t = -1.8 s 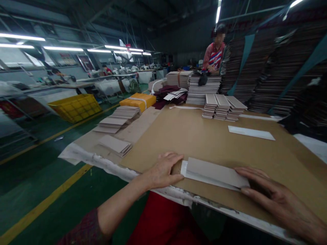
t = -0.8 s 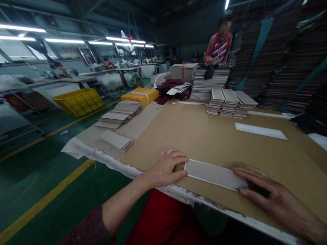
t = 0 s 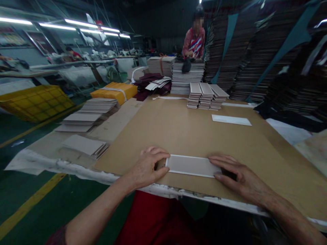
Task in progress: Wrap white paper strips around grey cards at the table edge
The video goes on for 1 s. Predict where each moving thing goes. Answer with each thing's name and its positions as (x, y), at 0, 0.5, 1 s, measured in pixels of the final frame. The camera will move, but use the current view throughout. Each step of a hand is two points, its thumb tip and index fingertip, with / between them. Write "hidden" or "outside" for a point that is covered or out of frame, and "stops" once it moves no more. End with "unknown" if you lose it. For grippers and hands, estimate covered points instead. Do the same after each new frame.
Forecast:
left hand: (167, 168)/(171, 159) (167, 168)/(171, 159) (180, 179)/(187, 169)

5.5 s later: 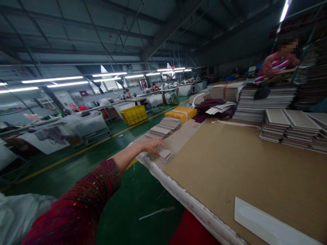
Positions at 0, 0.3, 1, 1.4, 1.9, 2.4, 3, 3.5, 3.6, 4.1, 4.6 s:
grey card: (162, 151) (175, 146) (297, 205) (309, 240) (295, 239) (293, 238) (289, 233) (289, 233) (288, 233) (284, 229) (280, 231)
white paper strip: (273, 230) (273, 230) (273, 230) outside outside outside outside outside outside outside outside
left hand: (158, 155)/(166, 149) (174, 155)/(178, 145) (257, 216)/(264, 178) (240, 223)/(244, 197) (239, 224)/(244, 196) (242, 221)/(246, 198) (239, 214)/(245, 203) (238, 214)/(245, 203) (238, 214)/(245, 204) (240, 214)/(244, 205) (249, 233)/(254, 212)

